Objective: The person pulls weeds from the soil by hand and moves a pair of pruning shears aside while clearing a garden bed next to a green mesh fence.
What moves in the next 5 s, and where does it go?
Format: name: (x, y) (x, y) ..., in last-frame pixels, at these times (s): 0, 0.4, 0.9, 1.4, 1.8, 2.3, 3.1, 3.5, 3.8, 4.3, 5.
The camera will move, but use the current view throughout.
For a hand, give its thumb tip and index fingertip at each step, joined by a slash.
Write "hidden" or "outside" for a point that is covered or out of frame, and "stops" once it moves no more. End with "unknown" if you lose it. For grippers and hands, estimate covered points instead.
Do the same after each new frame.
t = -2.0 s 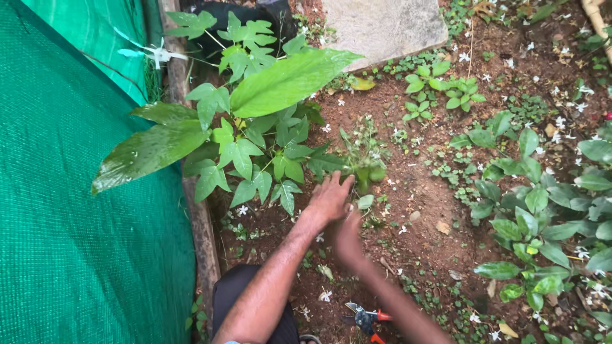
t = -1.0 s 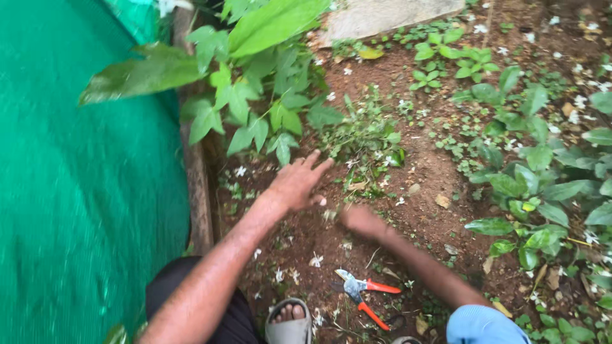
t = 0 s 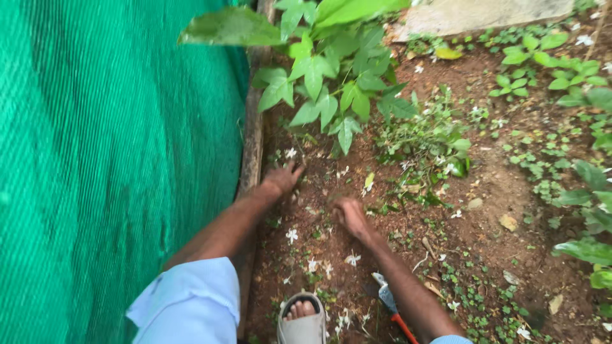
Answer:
seedling with lobed leaves: (320, 88) (320, 88) (320, 88) (320, 88) (320, 88) (320, 88) (320, 88) (275, 89) (289, 86) (317, 170) (348, 176)
left hand: (283, 194)/(304, 166) (298, 188)/(298, 184) (292, 165)/(296, 158) (285, 126)/(286, 118) (293, 141)/(294, 132) (358, 165)/(364, 162) (360, 126)/(365, 102) (293, 104)/(289, 95) (310, 123)/(304, 121) (315, 134)/(319, 138) (336, 159)/(346, 164)
right hand: (342, 210)/(334, 209) (330, 199)/(327, 195) (328, 185)/(325, 186) (353, 189)/(353, 183) (351, 161)/(347, 158) (374, 154)/(368, 152) (426, 121)/(437, 105) (359, 134)/(357, 127) (340, 133)/(333, 134) (309, 117)/(306, 121) (342, 136)/(338, 144)

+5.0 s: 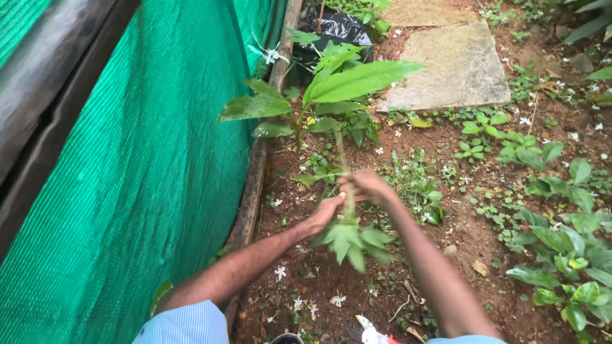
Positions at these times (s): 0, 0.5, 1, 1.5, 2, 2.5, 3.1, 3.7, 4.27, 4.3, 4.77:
seedling with lobed leaves: (350, 212) (445, 208) (442, 217) stops
left hand: (339, 197)/(348, 204) (320, 201)/(326, 194) (331, 170)/(331, 170) (329, 188)/(330, 186) (306, 189)/(306, 179) (319, 197)/(315, 198) (291, 180)/(288, 171) (354, 187)/(354, 180) (289, 233)/(300, 215) (282, 236)/(292, 220) (270, 240)/(269, 238)
right hand: (346, 176)/(342, 183) (424, 179)/(430, 187) (359, 184)/(355, 173) (347, 183)/(341, 176) (325, 161)/(311, 145) (339, 183)/(334, 180) (321, 195)/(320, 178) (382, 187)/(376, 176) (301, 289)/(294, 265) (302, 294)/(291, 272) (325, 307)/(312, 291)

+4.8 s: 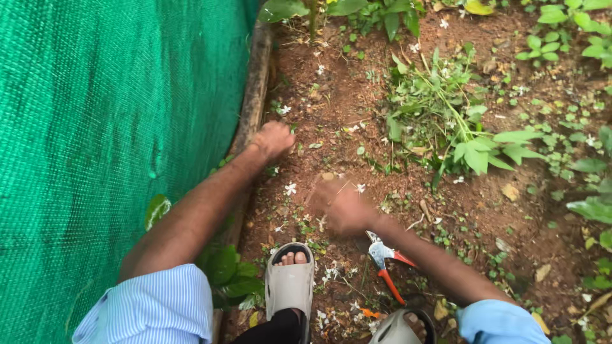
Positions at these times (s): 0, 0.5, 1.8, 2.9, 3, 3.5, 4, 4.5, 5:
left hand: (283, 144)/(282, 142) (312, 191)/(337, 154) (330, 169)/(338, 159) (303, 124)/(286, 110) (301, 125)/(275, 112) (280, 130)/(275, 135) (287, 142)/(284, 139) (264, 138)/(270, 137) (329, 147)/(329, 145)
right hand: (338, 216)/(326, 200) (351, 226)/(342, 214) (364, 159)/(360, 140) (374, 122)/(373, 115) (371, 125)/(377, 103) (312, 121)/(307, 114) (307, 106)/(301, 98) (336, 127)/(328, 130) (326, 203)/(321, 198)

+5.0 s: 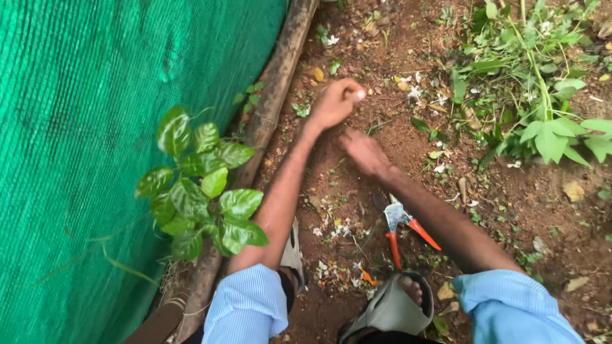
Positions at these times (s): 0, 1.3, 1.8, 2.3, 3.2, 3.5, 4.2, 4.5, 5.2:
orange-handled pruning shears: (399, 220) (399, 220) (399, 220) (399, 220) (399, 220) (399, 220) (399, 220) (399, 220) (413, 216)
left hand: (358, 93)/(358, 91) (468, 45)/(451, 43) (456, 43)/(450, 7) (398, 36)/(402, 7) (348, 127)/(405, 98) (397, 151)/(458, 154) (469, 96)/(491, 86) (439, 161)/(445, 165) (428, 166)/(430, 162)
right hand: (343, 153)/(339, 148) (382, 152)/(378, 133) (359, 165)/(351, 140) (335, 175)/(324, 158) (438, 123)/(437, 101) (459, 218)/(454, 206) (502, 254)/(501, 251) (531, 230)/(532, 222) (409, 243)/(444, 225)

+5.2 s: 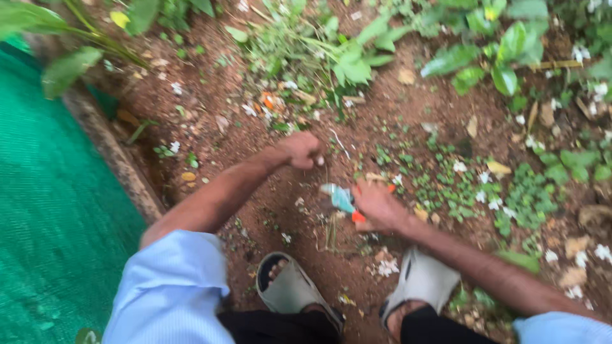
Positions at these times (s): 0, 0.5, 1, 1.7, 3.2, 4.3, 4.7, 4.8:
orange-handled pruning shears: (346, 201) (401, 196) (405, 194) (366, 229) (360, 222) stops
left hand: (314, 163)/(313, 158) (307, 85)/(302, 71) (326, 236)/(360, 233) (387, 192)/(413, 191) (430, 156)/(460, 145) (443, 158)/(447, 153) (415, 138)/(434, 133) (418, 133)/(430, 131)
right hand: (359, 227)/(364, 190) (405, 215)/(408, 175) (423, 214)/(411, 181) (372, 250)/(370, 217) (459, 196)/(453, 182) (520, 168)/(544, 168) (516, 190)/(516, 186) (507, 185)/(508, 181)

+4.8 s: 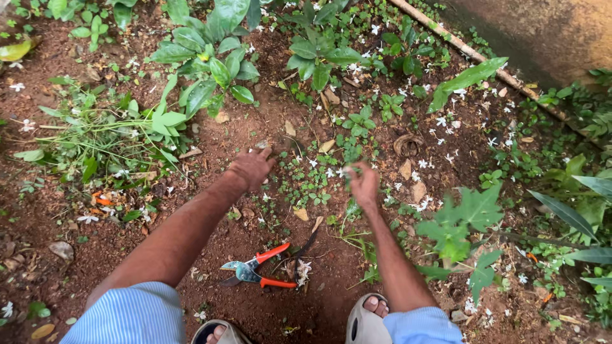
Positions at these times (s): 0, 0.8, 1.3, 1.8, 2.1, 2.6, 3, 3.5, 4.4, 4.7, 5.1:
left hand: (260, 172)/(270, 164) (251, 136)/(264, 115) (332, 185)/(323, 161) (312, 164)/(316, 158) (304, 172)/(302, 168) (313, 198)/(309, 185) (301, 191)/(304, 187) (304, 182)/(300, 172) (283, 186)/(275, 178) (273, 188)/(268, 190) (263, 187)/(253, 179)
right hand: (349, 170)/(349, 166) (343, 162)/(345, 156) (344, 162)/(341, 157) (356, 183)/(361, 178) (353, 187)/(352, 182) (334, 192)/(332, 180) (329, 179)/(329, 174) (332, 178)/(322, 170) (313, 174)/(314, 164) (288, 174)/(286, 160) (285, 176)/(283, 174)

